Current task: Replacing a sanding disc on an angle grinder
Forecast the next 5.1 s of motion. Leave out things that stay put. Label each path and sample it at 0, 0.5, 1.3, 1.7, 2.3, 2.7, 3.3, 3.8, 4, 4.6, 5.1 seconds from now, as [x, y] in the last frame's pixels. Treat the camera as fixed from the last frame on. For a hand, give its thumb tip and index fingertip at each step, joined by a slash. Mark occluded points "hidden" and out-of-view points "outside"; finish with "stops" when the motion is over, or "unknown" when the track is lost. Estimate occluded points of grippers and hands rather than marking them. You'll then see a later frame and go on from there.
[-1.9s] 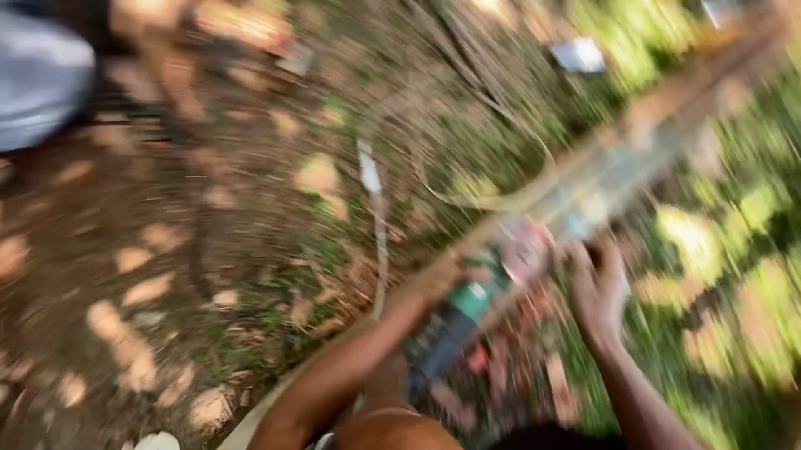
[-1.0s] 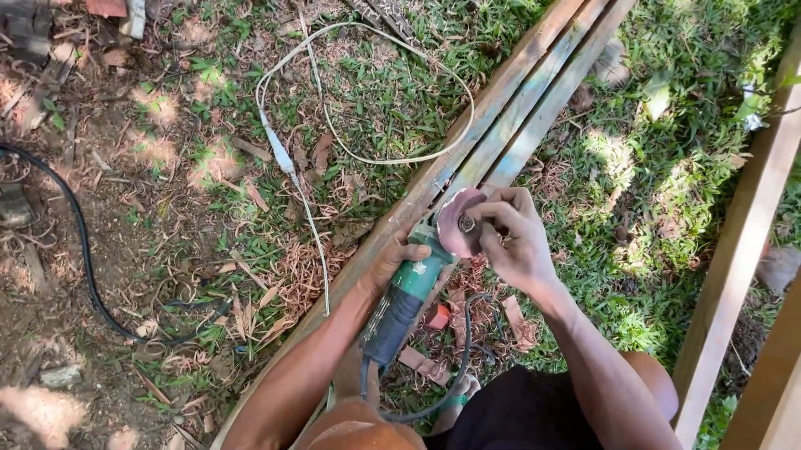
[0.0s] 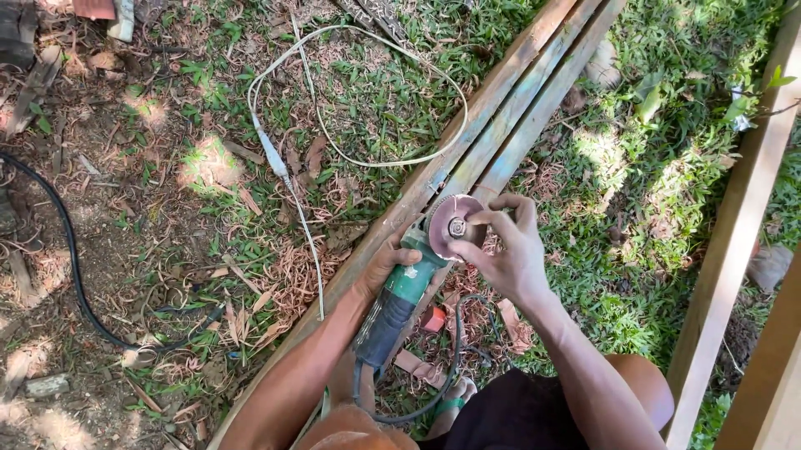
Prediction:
green and black angle grinder: [403, 289] [400, 291] [398, 293] [398, 292] [387, 287] [392, 269] [464, 257] [426, 271] [426, 275] [431, 293] [433, 284]
worn maroon sanding disc with white back: [457, 228] [450, 232] [447, 233] [448, 235] [524, 181] [461, 169] [359, 150] stops
fresh maroon sanding disc with white back: hidden hidden hidden hidden [411, 290] [411, 290] [415, 284] [362, 241] [416, 234] [443, 259] [443, 239]
left hand: [423, 262]/[427, 217] [419, 266]/[424, 219] [417, 270]/[422, 224] [416, 267]/[421, 224] [396, 258]/[407, 223] [398, 243]/[404, 197] [413, 281]/[409, 249] [351, 242]/[354, 235] [387, 240]/[403, 247] [413, 252]/[418, 227] [430, 241]/[418, 230]
right hand: [461, 238]/[472, 222] [455, 242]/[457, 227] [463, 230]/[466, 219] [457, 234]/[470, 215] [543, 186]/[535, 189] [486, 210]/[471, 234] [442, 302]/[464, 288] [412, 312]/[438, 302] [410, 310]/[437, 303] [447, 264]/[450, 268] [442, 243]/[454, 264]

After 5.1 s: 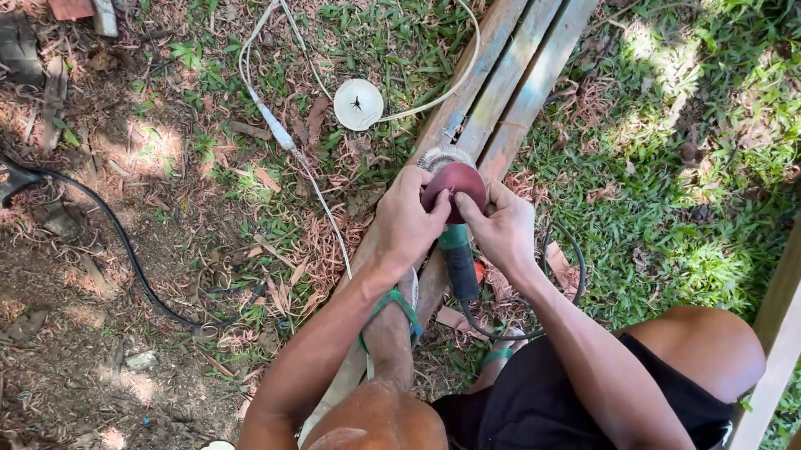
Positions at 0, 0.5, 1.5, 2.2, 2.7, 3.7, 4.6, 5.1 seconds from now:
fresh maroon sanding disc with white back: [454, 193] [456, 182] [449, 173] stops
left hand: [445, 194]/[430, 185] [446, 181]/[447, 164] [436, 174]/[431, 155] [438, 175]/[428, 142] [437, 173]/[427, 151] [440, 175]/[446, 158] [439, 169]/[445, 155] [443, 168]/[458, 146]
right hand: [460, 194]/[476, 217] [462, 187]/[481, 206] [457, 178]/[474, 190] [452, 178]/[470, 177] [453, 175]/[465, 177] [451, 182]/[464, 183] [449, 179]/[463, 183] [450, 165]/[464, 170]

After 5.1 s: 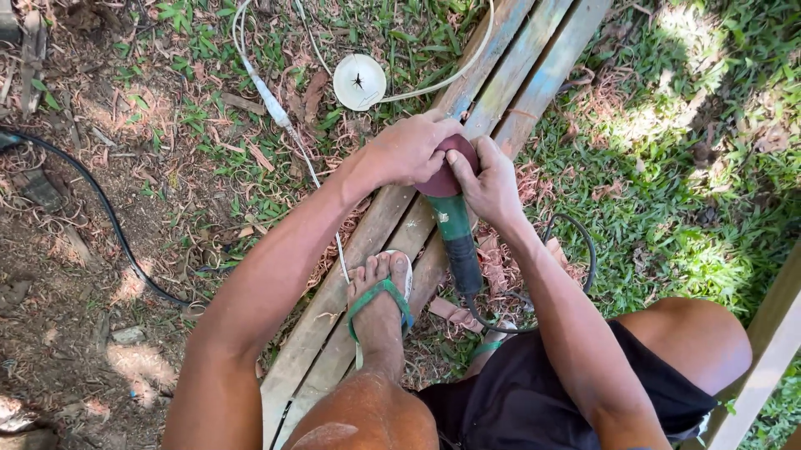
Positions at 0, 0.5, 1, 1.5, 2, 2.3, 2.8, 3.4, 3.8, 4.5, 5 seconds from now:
left hand: [445, 155]/[463, 133] [442, 162]/[430, 132] [439, 157]/[431, 137] [438, 155]/[436, 129] [439, 154]/[434, 138] [442, 155]/[436, 140] [436, 151]/[431, 141] [438, 146]/[433, 141] stops
right hand: [453, 153]/[467, 158] [452, 157]/[470, 159] [453, 157]/[470, 158] [450, 157]/[463, 164] [451, 155]/[464, 164] [456, 188]/[478, 134] [430, 198]/[473, 131] [434, 200]/[474, 130] [436, 199]/[472, 130] [435, 197]/[468, 124] [435, 195]/[470, 124]

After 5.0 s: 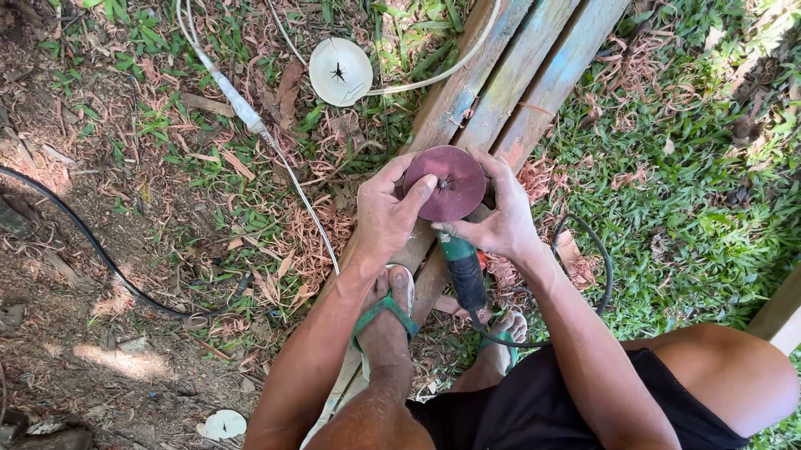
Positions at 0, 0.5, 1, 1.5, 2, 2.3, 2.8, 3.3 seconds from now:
small round metal lock nut: hidden hidden hidden [531, 183] [499, 191] hidden hidden hidden
right hand: [435, 227]/[473, 146] [447, 194]/[463, 155] [449, 194]/[462, 156] [524, 197]/[530, 163] [513, 200]/[508, 173] [510, 194]/[503, 187] [456, 188]/[469, 190] [457, 188]/[469, 188]

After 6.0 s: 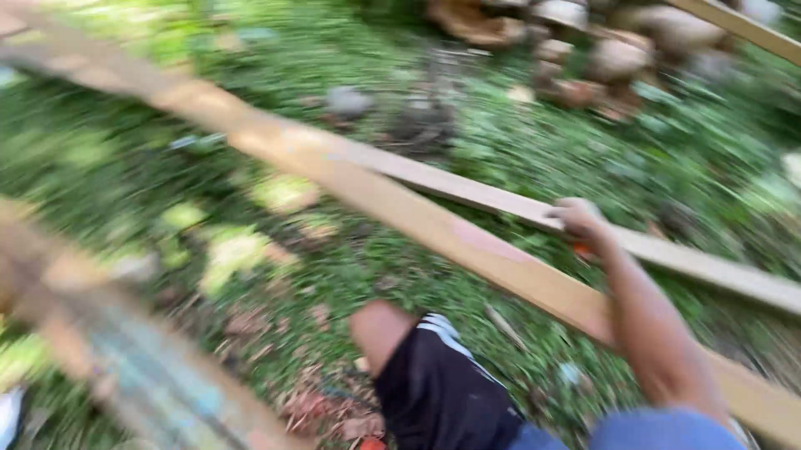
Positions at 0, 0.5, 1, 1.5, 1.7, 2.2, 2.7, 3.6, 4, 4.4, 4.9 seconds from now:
left hand: [222, 438]/[220, 427] outside outside outside outside outside outside outside outside outside outside
right hand: [539, 218]/[547, 217] [326, 372]/[313, 358] outside outside outside outside outside outside outside outside outside

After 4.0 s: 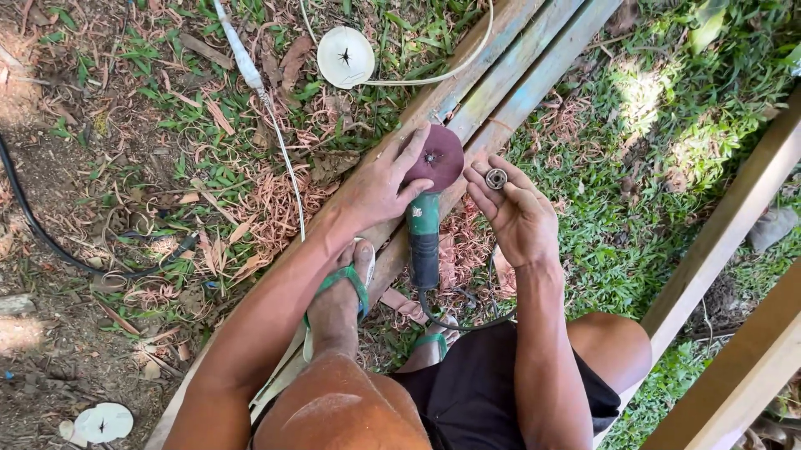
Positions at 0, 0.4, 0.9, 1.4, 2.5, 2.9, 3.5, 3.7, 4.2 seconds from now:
small round metal lock nut: [496, 179] [477, 174] [450, 167] [423, 159] stops
right hand: [506, 188]/[490, 159] [489, 178]/[478, 157] [424, 164]/[427, 163] [425, 168]/[424, 147] [422, 168]/[428, 156] [418, 169]/[435, 154] [415, 172]/[427, 153] [417, 169]/[424, 153] [421, 168]/[427, 151]

